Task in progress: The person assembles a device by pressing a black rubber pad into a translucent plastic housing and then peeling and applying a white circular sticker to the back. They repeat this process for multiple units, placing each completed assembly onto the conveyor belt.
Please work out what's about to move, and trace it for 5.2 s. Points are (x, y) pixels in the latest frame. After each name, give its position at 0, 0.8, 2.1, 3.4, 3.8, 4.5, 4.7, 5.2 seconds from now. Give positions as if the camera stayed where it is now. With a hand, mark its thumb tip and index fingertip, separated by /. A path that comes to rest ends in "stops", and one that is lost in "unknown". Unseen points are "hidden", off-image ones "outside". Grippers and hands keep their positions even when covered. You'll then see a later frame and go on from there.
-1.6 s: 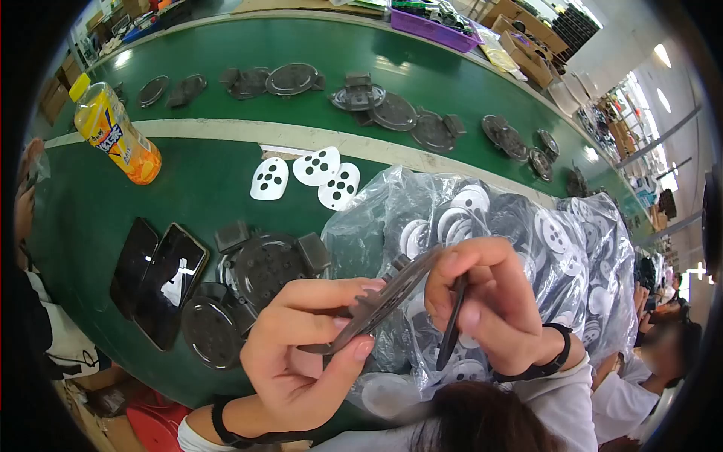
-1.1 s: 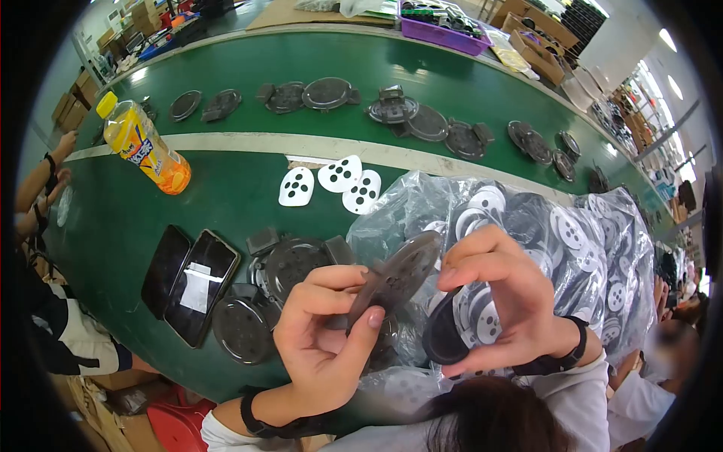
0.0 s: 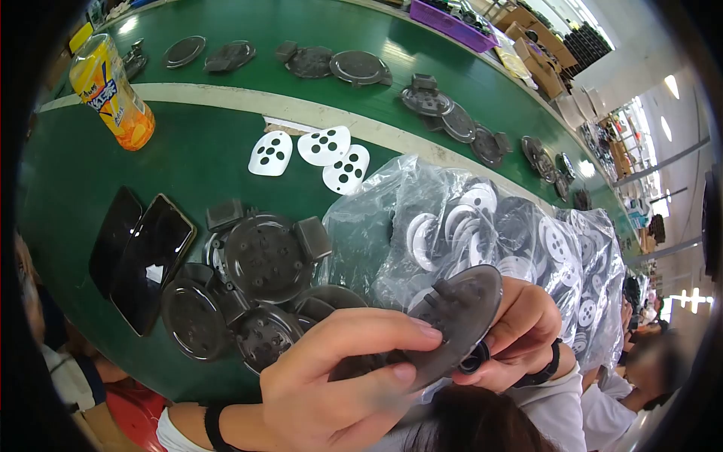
translucent gray plastic housing: (448, 328) (446, 321) (429, 320) (421, 309) (447, 324) (482, 359) (490, 360) (480, 372)
black round rubber pad: (474, 357) (476, 338) (433, 347) (434, 346) (443, 352) hidden hidden hidden
left hand: (413, 384)/(412, 374) (418, 394)/(424, 364) (406, 342)/(411, 320) (400, 341)/(383, 320) (413, 359)/(410, 342) (417, 391)/(403, 389) (403, 388)/(397, 399) (426, 418)/(402, 412)
right hand: (450, 382)/(487, 353) (448, 366)/(489, 334) (431, 362)/(460, 347) (412, 352)/(462, 311) (426, 354)/(480, 336) (487, 392)/(504, 406) (489, 387)/(511, 399) (582, 364)/(565, 373)

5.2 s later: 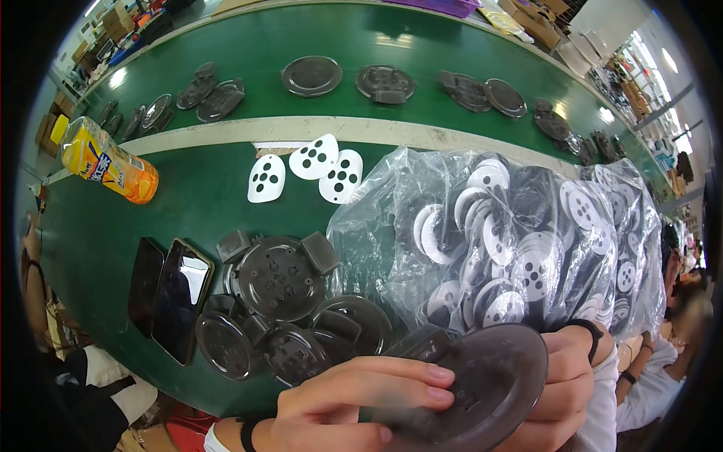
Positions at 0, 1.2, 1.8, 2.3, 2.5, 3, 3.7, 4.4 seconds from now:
translucent gray plastic housing: (474, 386) (445, 407) (441, 420) (407, 367) (391, 341) (381, 333) (404, 394) (452, 415)
black round rubber pad: hidden hidden hidden (416, 378) (398, 362) (385, 366) (433, 399) hidden
left hand: (412, 433)/(375, 432) (399, 433)/(335, 413) (399, 448)/(343, 423) (408, 416)/(341, 370) (343, 356)/(335, 336) (346, 333)/(341, 335) (427, 433)/(360, 412) outside
right hand: (600, 370)/(583, 377) (451, 409)/(449, 361) (450, 405)/(458, 387) (444, 386)/(480, 362) (451, 349)/(449, 314) (424, 354)/(437, 353) (455, 384)/(475, 386) (482, 433)/(494, 449)

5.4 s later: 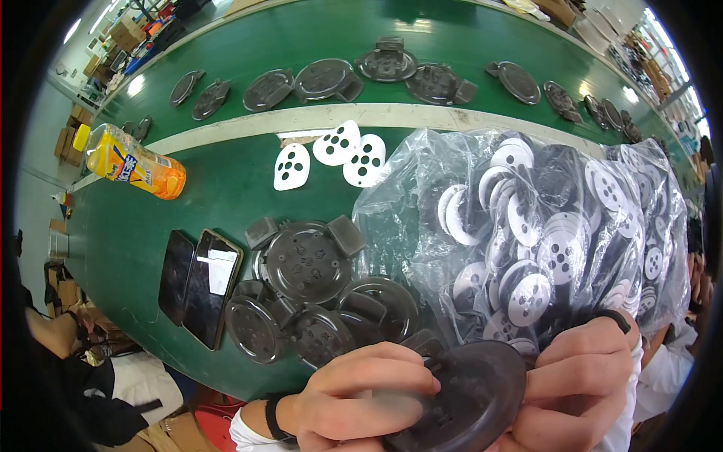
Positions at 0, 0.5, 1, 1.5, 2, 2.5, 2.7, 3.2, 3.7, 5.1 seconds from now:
translucent gray plastic housing: (463, 398) (459, 392) (415, 335) (440, 335) (436, 312) (431, 296) (433, 292) (423, 308) (409, 322) (420, 323)
black round rubber pad: hidden hidden (412, 346) (441, 345) (426, 320) (431, 310) (437, 304) (432, 304) (418, 322) (436, 343)
left hand: outside/(368, 440) outside/(377, 447) (408, 360)/(361, 314) (383, 335)/(405, 279) (356, 311)/(375, 277) (382, 324)/(375, 308) (396, 316)/(386, 302) (371, 317)/(385, 305) (405, 355)/(403, 338) (386, 313)/(393, 315)
right hand: (481, 406)/(515, 410) (487, 408)/(484, 421) (477, 340)/(439, 292) (496, 302)/(427, 263) (513, 231)/(478, 225) (473, 273)/(443, 253) (478, 285)/(449, 265) (457, 303)/(415, 303) (454, 328)/(435, 343) (450, 327)/(450, 312)

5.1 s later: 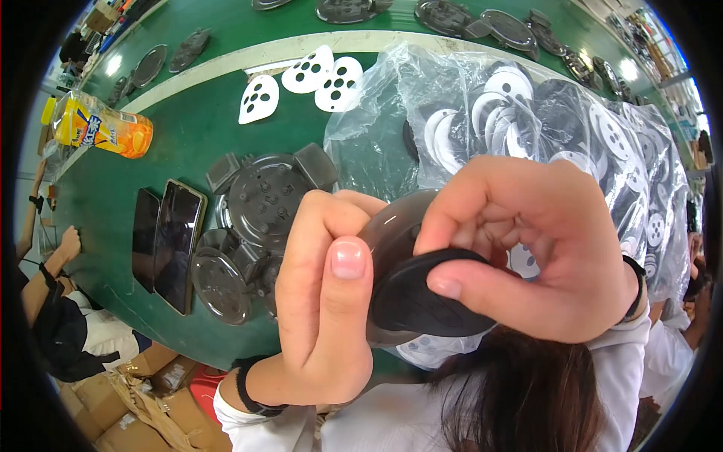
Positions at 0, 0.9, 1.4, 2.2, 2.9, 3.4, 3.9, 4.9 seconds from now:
translucent gray plastic housing: (404, 262) (394, 262) (369, 260) (350, 278) (355, 277) (318, 295) (362, 284) (393, 261)
black round rubber pad: (429, 294) (421, 288) (443, 246) (430, 255) (464, 286) (411, 299) (424, 280) (428, 292)
left hand: (351, 243)/(368, 253) (317, 222)/(367, 232) (293, 211)/(367, 207) (339, 311)/(377, 190) (431, 361)/(339, 221) (450, 369)/(373, 261) (428, 363)/(360, 277) (405, 379)/(302, 256)
right hand: (448, 270)/(447, 247) (450, 266)/(450, 235) (468, 187)/(426, 151) (467, 231)/(464, 203) (512, 246)/(494, 202) (489, 264)/(498, 228) (484, 264)/(495, 214) (474, 297)/(541, 259)

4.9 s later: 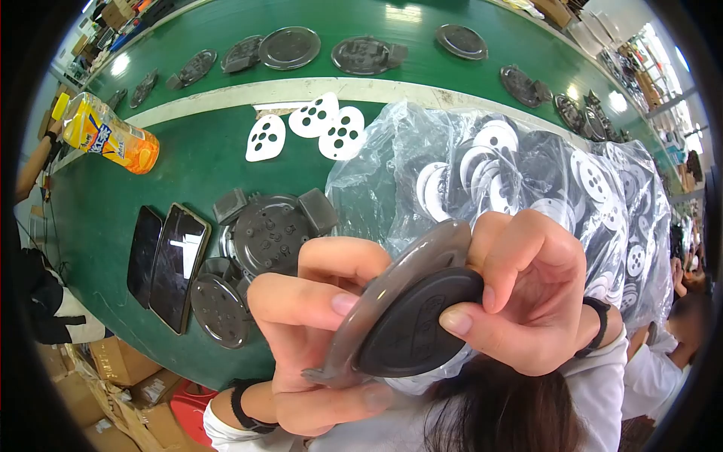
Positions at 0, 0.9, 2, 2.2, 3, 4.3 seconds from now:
translucent gray plastic housing: (393, 303) (391, 293) (391, 294) (496, 11) (429, 8) (429, 8)
black round rubber pad: (418, 323) (417, 300) (395, 308) (497, 8) (434, 5) (434, 5)
translucent gray plastic housing: (363, 55) (363, 55) (363, 55) (417, 59) (480, 70) (263, 212)
left hand: (396, 392)/(328, 298) (385, 404)/(345, 274) (380, 357)/(327, 202) (326, 300)/(321, 207) (329, 251)/(324, 227) (175, 215)/(211, 169)
right hand: (451, 329)/(503, 301) (437, 299)/(487, 271) (443, 301)/(420, 289) (542, 10)/(529, 41) (468, 56)/(470, 39) (381, 286)/(374, 265)

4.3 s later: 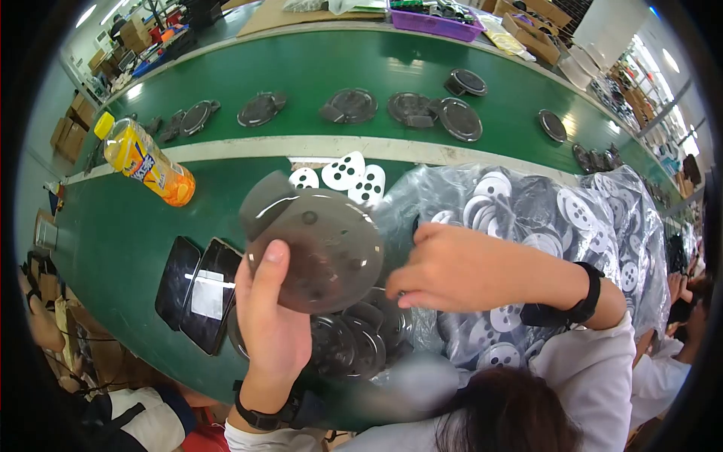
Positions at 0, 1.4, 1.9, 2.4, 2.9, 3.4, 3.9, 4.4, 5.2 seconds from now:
translucent gray plastic housing: (316, 249) (406, 255) (394, 276) (413, 275) (415, 283) (412, 284) (399, 284) (404, 286) (397, 282)
black rubber pad with white perforated backing: hidden (422, 285) (412, 302) (426, 316) (427, 333) (430, 335) (434, 297) (433, 299) (436, 294)
left hand: (259, 245)/(281, 213) (386, 303)/(406, 279) (399, 305)/(396, 293) (401, 326)/(403, 327) (426, 334)/(412, 335) (416, 329)/(413, 332) (418, 331)/(416, 314) (413, 337)/(420, 313) (420, 349)/(417, 322)
right hand: (407, 303)/(400, 289) (458, 294)/(461, 307) (440, 292)/(430, 282) (440, 308)/(431, 296) (449, 319)/(440, 312) (435, 309)/(427, 304) (444, 301)/(441, 296) (446, 306)/(447, 296) (448, 322)/(441, 316)

